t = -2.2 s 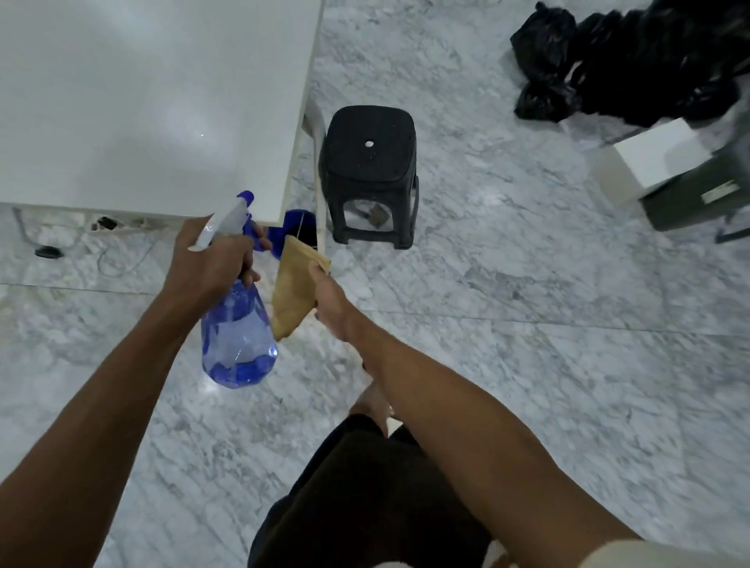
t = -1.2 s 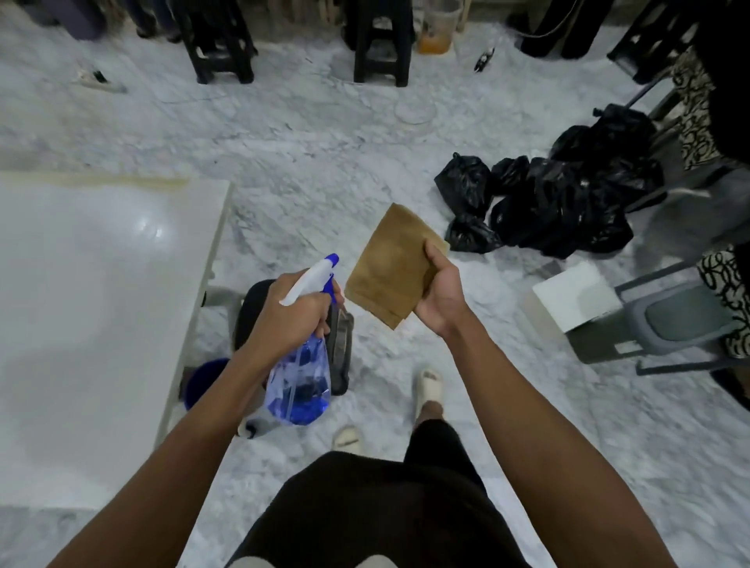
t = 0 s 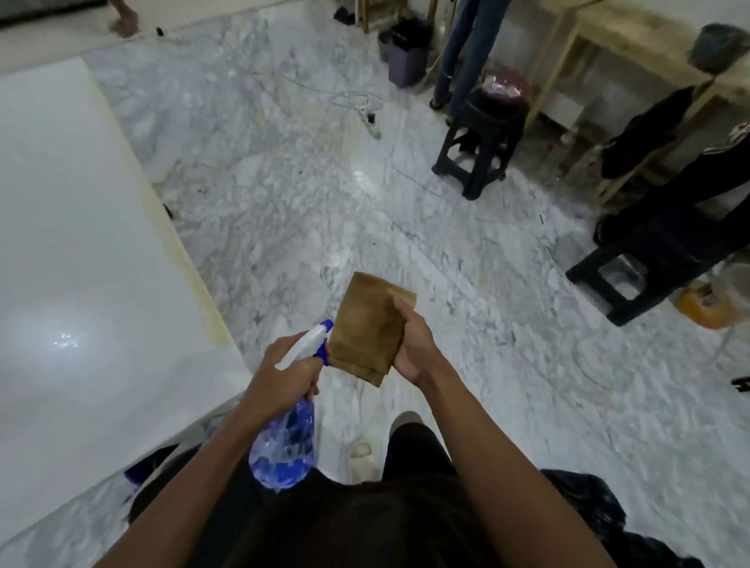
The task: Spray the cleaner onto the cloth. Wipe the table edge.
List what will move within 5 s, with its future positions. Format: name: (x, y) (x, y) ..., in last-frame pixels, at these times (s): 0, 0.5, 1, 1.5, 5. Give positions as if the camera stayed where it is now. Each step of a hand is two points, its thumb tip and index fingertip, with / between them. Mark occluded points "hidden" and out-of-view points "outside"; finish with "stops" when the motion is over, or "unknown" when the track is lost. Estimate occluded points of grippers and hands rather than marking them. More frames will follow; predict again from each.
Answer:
blue spray bottle: (289, 416) (304, 248) (254, 177) (187, 97) (126, 137)
folded tan cloth: (369, 327) (337, 178) (260, 122) (204, 62) (106, 137)
left hand: (313, 367)/(323, 367) (302, 211)/(313, 213) (241, 149)/(251, 145) (182, 72)/(190, 70) (95, 131)/(95, 133)
right hand: (392, 297)/(375, 304) (345, 151)/(330, 167) (265, 94)/(253, 111) (211, 36)/(199, 54) (109, 153)/(93, 150)

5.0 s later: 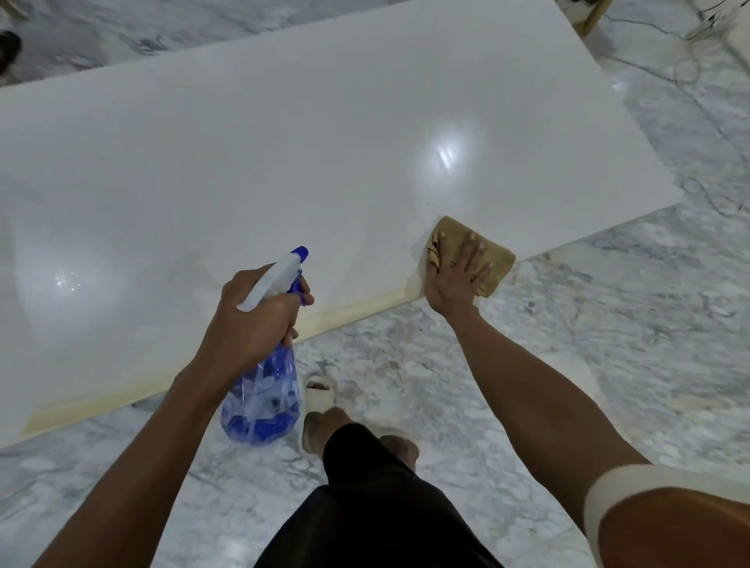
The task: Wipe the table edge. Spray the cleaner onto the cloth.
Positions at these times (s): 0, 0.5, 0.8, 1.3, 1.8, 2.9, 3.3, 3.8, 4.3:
blue spray bottle: (265, 357) (139, 327) (68, 336) outside outside outside outside outside outside
folded tan cloth: (469, 254) (428, 270) (373, 285) (256, 326) (162, 359) outside outside outside outside
left hand: (288, 304)/(302, 298) (175, 272)/(190, 278) (106, 286)/(124, 290) outside outside outside outside outside outside
right hand: (432, 260)/(449, 236) (392, 271)/(415, 253) (334, 290)/(358, 267) (218, 322)/(250, 302) (128, 352)/(154, 331) outside outside outside outside

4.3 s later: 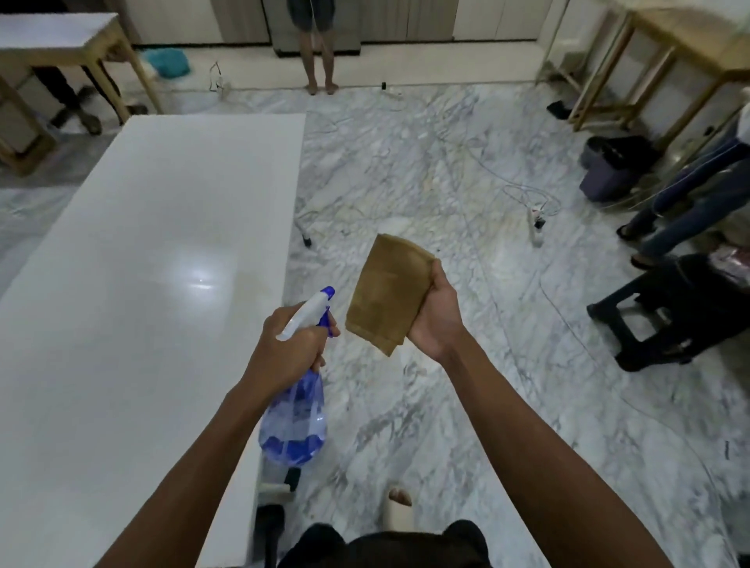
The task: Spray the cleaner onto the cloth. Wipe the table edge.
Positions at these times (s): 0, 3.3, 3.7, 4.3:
blue spray bottle: (296, 386) hidden hidden (297, 158)
folded tan cloth: (388, 292) hidden hidden (293, 162)

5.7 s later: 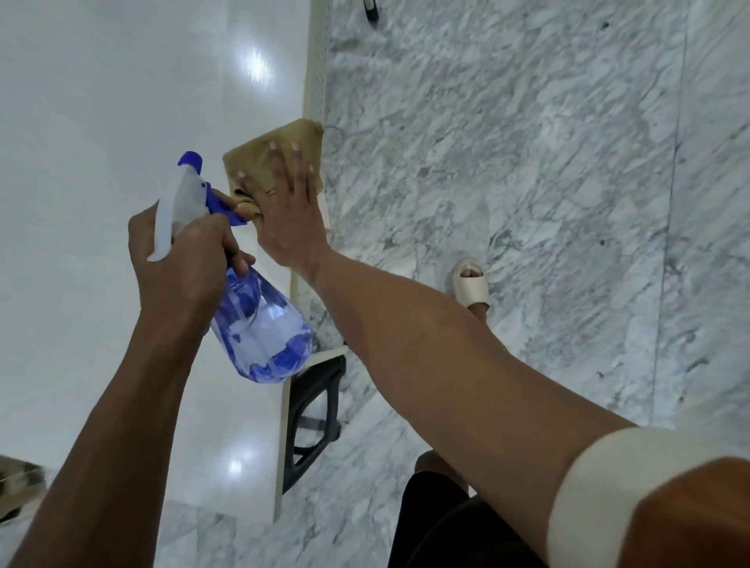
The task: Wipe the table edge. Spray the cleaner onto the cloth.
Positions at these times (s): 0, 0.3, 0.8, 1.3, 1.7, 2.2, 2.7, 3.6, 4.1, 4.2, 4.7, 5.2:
blue spray bottle: (238, 287) (239, 381) (238, 487) outside outside outside outside outside outside outside outside outside
folded tan cloth: (275, 164) (270, 229) (265, 310) (259, 410) (253, 478) (249, 549) outside outside outside outside outside outside
left hand: (225, 240)/(230, 221) (225, 347)/(228, 317) (217, 458)/(225, 430) outside outside outside outside outside outside outside outside outside
right hand: (251, 204)/(245, 172) (246, 272)/(243, 236) (244, 356)/(239, 321) (237, 453)/(234, 418) (233, 519)/(229, 484) outside/(228, 555) outside outside outside outside outside outside

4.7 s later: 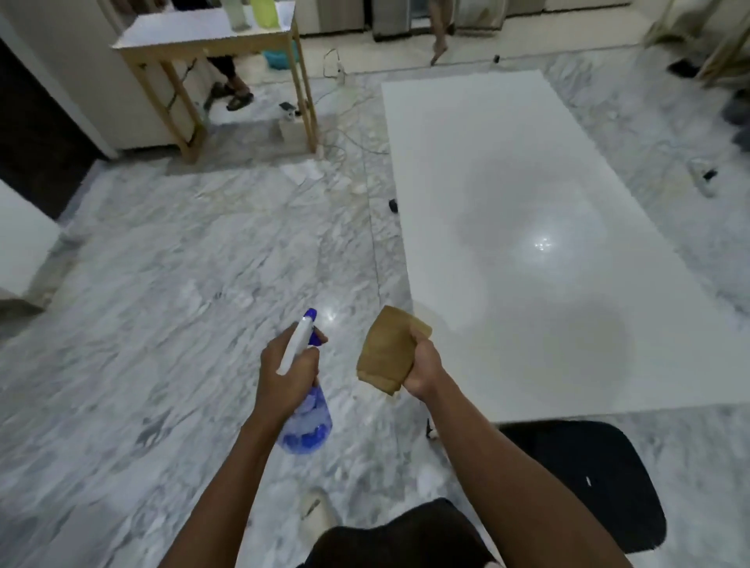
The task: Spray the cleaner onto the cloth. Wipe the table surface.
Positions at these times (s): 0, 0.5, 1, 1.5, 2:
blue spray bottle: (304, 392) (372, 279) (457, 256) (480, 262) (478, 264)
folded tan cloth: (390, 348) (447, 334) (487, 341) (517, 371) (488, 350)
left hand: (308, 353)/(322, 349) (391, 256)/(404, 259) (472, 243)/(486, 246) (489, 255)/(507, 255) (490, 258)/(506, 255)
right hand: (409, 328)/(389, 338) (474, 323)/(458, 327) (512, 340)/(498, 338) (541, 368)/(533, 374) (457, 326)/(484, 338)

